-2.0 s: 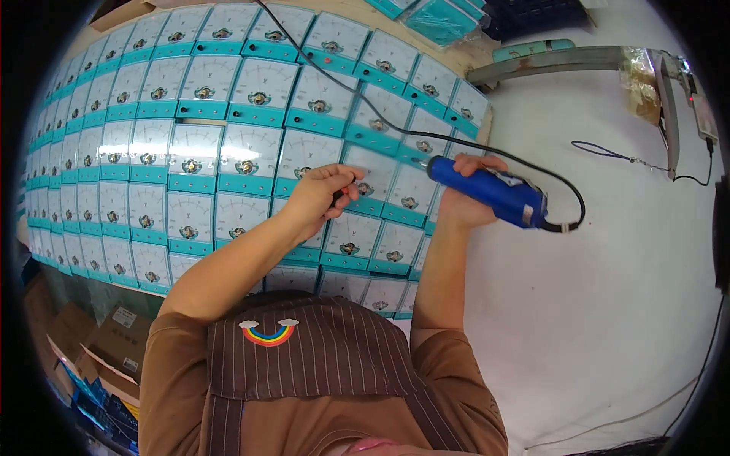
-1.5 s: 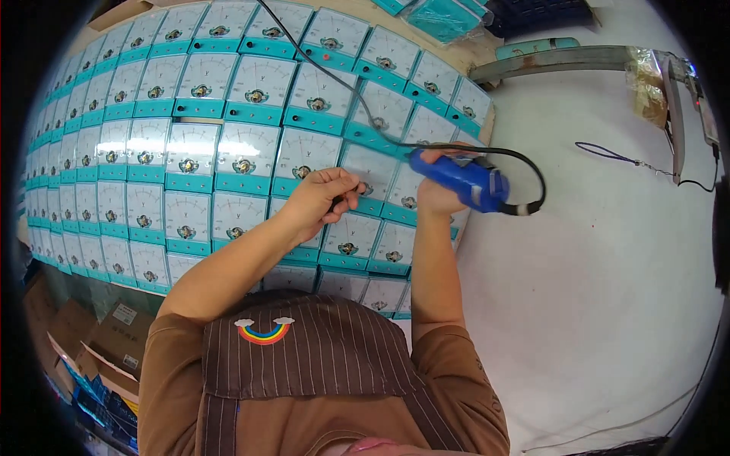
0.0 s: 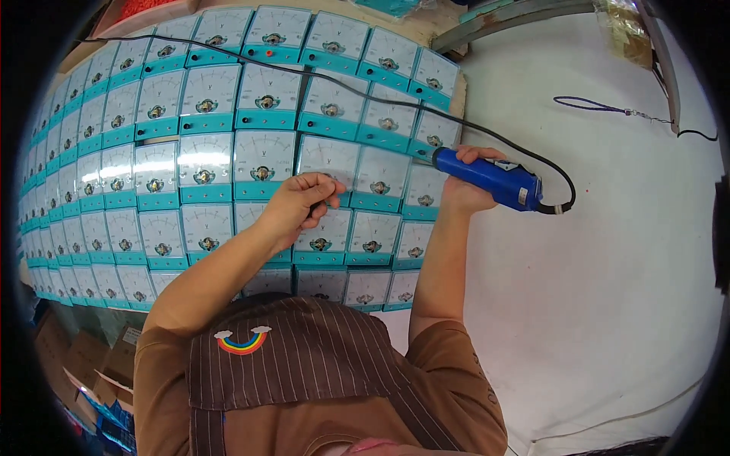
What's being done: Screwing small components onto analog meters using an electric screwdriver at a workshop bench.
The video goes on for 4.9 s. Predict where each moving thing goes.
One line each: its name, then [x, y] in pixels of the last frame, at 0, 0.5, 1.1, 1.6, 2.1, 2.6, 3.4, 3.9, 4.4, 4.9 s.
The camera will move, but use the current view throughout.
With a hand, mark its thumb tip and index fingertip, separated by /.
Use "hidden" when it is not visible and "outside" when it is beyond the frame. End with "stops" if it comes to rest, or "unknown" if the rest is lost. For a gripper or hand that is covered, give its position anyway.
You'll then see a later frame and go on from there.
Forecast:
blue electric screwdriver: [485, 178] [493, 178] [467, 270] [459, 244] [468, 250] [483, 250] [441, 248] [440, 242] [433, 244] [455, 251]
handful of small black knobs: [316, 206] [314, 215] [339, 241] [325, 251] [323, 248] [325, 250] [305, 242] stops
left hand: [333, 181]/[339, 190] [331, 190]/[334, 201] [353, 220]/[360, 229] [340, 229]/[345, 240] [340, 228]/[344, 237] [342, 227]/[342, 237] [316, 220]/[321, 231] [320, 219]/[328, 230] [324, 222]/[335, 227] [321, 220]/[338, 220]
right hand: [510, 181]/[489, 150] [521, 179]/[500, 148] [498, 268]/[482, 247] [484, 249]/[465, 216] [490, 252]/[473, 226] [505, 250]/[493, 226] [465, 249]/[440, 218] [466, 245]/[444, 216] [459, 247]/[427, 218] [491, 244]/[473, 225]

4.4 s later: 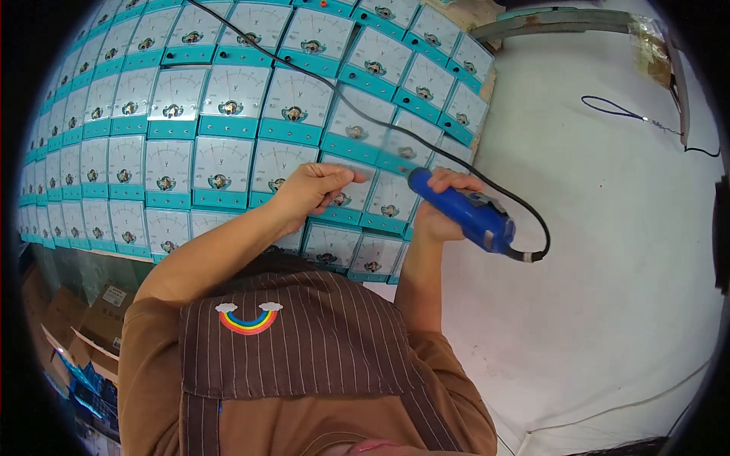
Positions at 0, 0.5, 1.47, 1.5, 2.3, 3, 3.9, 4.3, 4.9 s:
blue electric screwdriver: [461, 210] [484, 217] [455, 201] [453, 202] [435, 191] [418, 160] [316, 134] [351, 118] [220, 112]
handful of small black knobs: [324, 197] [326, 194] [327, 199] [327, 199] [303, 181] [282, 190] [232, 195] [218, 193] [192, 190]
left hand: [350, 174]/[359, 183] [350, 170]/[365, 174] [342, 177]/[351, 184] [343, 177]/[352, 184] [313, 162]/[322, 171] [298, 162]/[305, 170] [235, 169]/[246, 173] [225, 165]/[227, 176] [187, 160]/[196, 169]
right hand: [486, 215]/[458, 183] [517, 215]/[506, 192] [488, 212]/[454, 173] [485, 213]/[451, 172] [474, 192]/[442, 158] [460, 161]/[416, 127] [366, 128]/[297, 101] [402, 104]/[338, 78] [256, 80]/[199, 82]

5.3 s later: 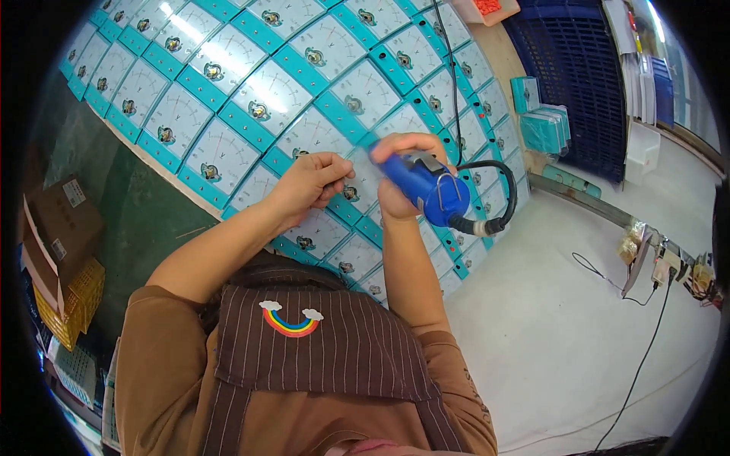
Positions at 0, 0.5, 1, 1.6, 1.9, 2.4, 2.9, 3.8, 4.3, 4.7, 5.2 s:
blue electric screwdriver: [422, 184] [453, 174] [398, 106] [424, 188] [406, 208] [349, 202] [292, 209] [390, 259] [410, 258] [415, 310] [425, 287]
handful of small black knobs: [326, 188] [325, 168] [300, 171] [291, 196] [277, 214] [244, 215] [236, 206] [265, 217] [274, 219] [312, 245] [314, 246]
left hand: [350, 163]/[348, 178] [337, 141]/[341, 153] [314, 137]/[321, 153] [304, 168]/[305, 183] [293, 188]/[292, 204] [260, 192]/[270, 203] [255, 177]/[267, 183] [288, 200]/[296, 209] [299, 200]/[304, 213] [338, 227]/[339, 237] [338, 230]/[339, 242]
right hand: [439, 160]/[411, 144] [508, 166]/[469, 141] [439, 99]/[376, 74] [476, 163]/[438, 148] [452, 192]/[420, 168] [395, 203]/[343, 161] [343, 209]/[281, 167] [424, 273]/[397, 227] [449, 271]/[421, 234] [454, 313]/[433, 295] [452, 302]/[433, 261]

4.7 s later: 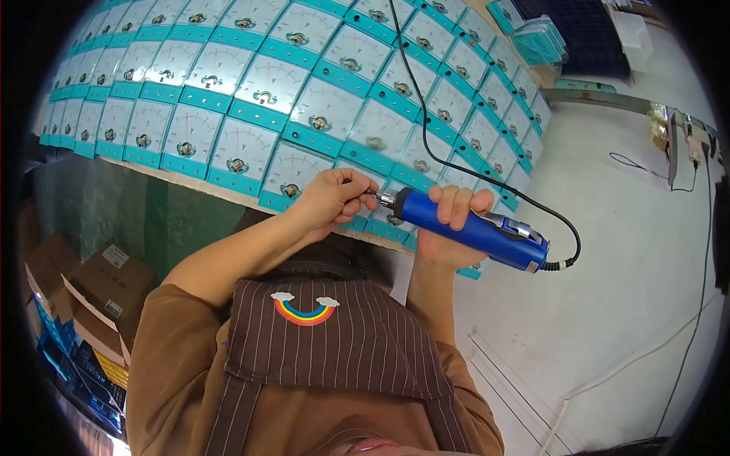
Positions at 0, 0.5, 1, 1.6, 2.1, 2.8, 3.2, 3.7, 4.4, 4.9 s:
blue electric screwdriver: [468, 229] [473, 210] [491, 212] [500, 238] [499, 234] [516, 260] [500, 254] [519, 275] [522, 272] [531, 290]
handful of small black knobs: [350, 202] [354, 206] [365, 204] [396, 215] [400, 217] [417, 230] [421, 233] [445, 244] [432, 245] [437, 246]
left hand: [369, 176]/[374, 187] [372, 183]/[376, 194] [384, 183]/[381, 193] [413, 195]/[414, 205] [419, 198]/[415, 207] [435, 218]/[436, 226] [438, 222]/[435, 229] [463, 230]/[459, 241] [446, 238]/[450, 243] [454, 237]/[452, 244]
right hand: [508, 223]/[479, 207] [504, 218]/[472, 182] [523, 216]/[503, 186] [525, 246]/[502, 215] [518, 236]/[503, 211] [530, 263]/[523, 241] [518, 259]/[503, 231] [537, 273]/[533, 264] [533, 279]/[528, 258] [542, 296]/[545, 278]

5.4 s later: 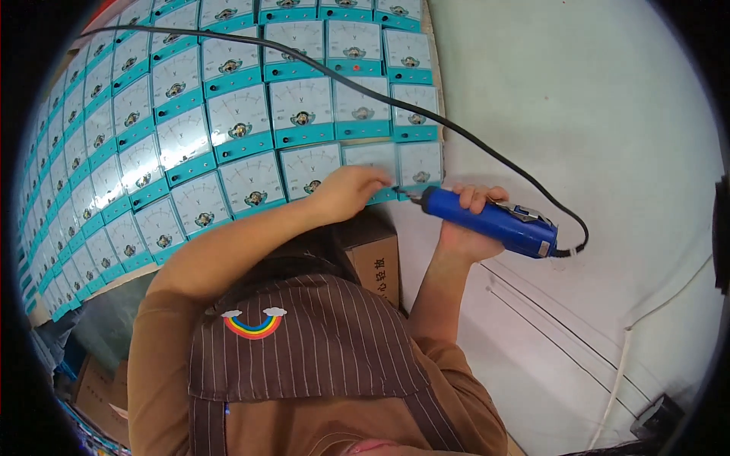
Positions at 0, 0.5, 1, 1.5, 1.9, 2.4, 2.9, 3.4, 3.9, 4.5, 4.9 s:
blue electric screwdriver: [487, 221] [482, 226] [463, 225] [465, 248] [435, 254] [416, 240] [435, 246] [443, 239] [441, 234] [442, 236] [435, 233]
handful of small black knobs: [325, 203] [323, 211] [320, 219] [327, 222] [303, 238] [287, 249] [292, 243] hidden hidden hidden hidden
left hand: [379, 187]/[388, 176] [397, 167]/[402, 162] [342, 202]/[344, 213] [344, 201]/[343, 213] [316, 216]/[322, 227] [301, 229]/[306, 241] [305, 226]/[310, 236] [356, 203]/[357, 198] [358, 201]/[361, 192] [358, 202]/[368, 188] [361, 205]/[361, 195]
right hand: [515, 215]/[496, 194] [506, 225]/[486, 198] [490, 228]/[462, 200] [501, 244]/[478, 230] [463, 252]/[441, 224] [442, 243]/[417, 208] [465, 244]/[444, 215] [470, 240]/[450, 209] [467, 234]/[445, 204] [473, 235]/[447, 207] [466, 233]/[438, 204]

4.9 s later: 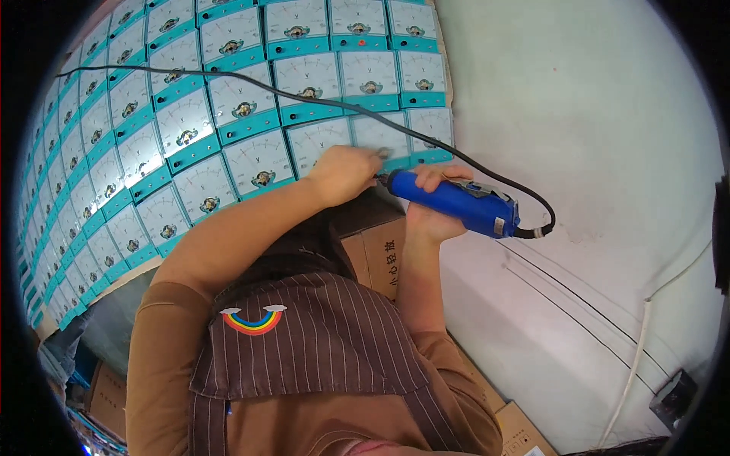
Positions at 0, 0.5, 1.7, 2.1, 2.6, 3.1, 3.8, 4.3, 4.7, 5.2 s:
blue electric screwdriver: [452, 203] [445, 206] [465, 212] [468, 212] [469, 213] [476, 210] [468, 204] [456, 204] [438, 210] [445, 224]
handful of small black knobs: hidden hidden hidden hidden hidden [337, 189] [344, 191] [331, 211] [325, 218] [325, 209]
left hand: [371, 181]/[371, 171] [367, 176]/[368, 174] [368, 182]/[377, 165] [370, 183]/[373, 170] [370, 180]/[365, 171] [358, 179]/[366, 183] [363, 182]/[369, 184] [348, 190]/[353, 202] [345, 196]/[347, 207] [343, 183]/[342, 199]
right hand: [484, 201]/[454, 172] [479, 205]/[442, 174] [493, 212]/[465, 179] [501, 212]/[471, 182] [498, 213]/[470, 184] [507, 206]/[486, 184] [501, 197]/[477, 181] [483, 200]/[454, 174] [460, 204]/[431, 178] [482, 213]/[456, 204]

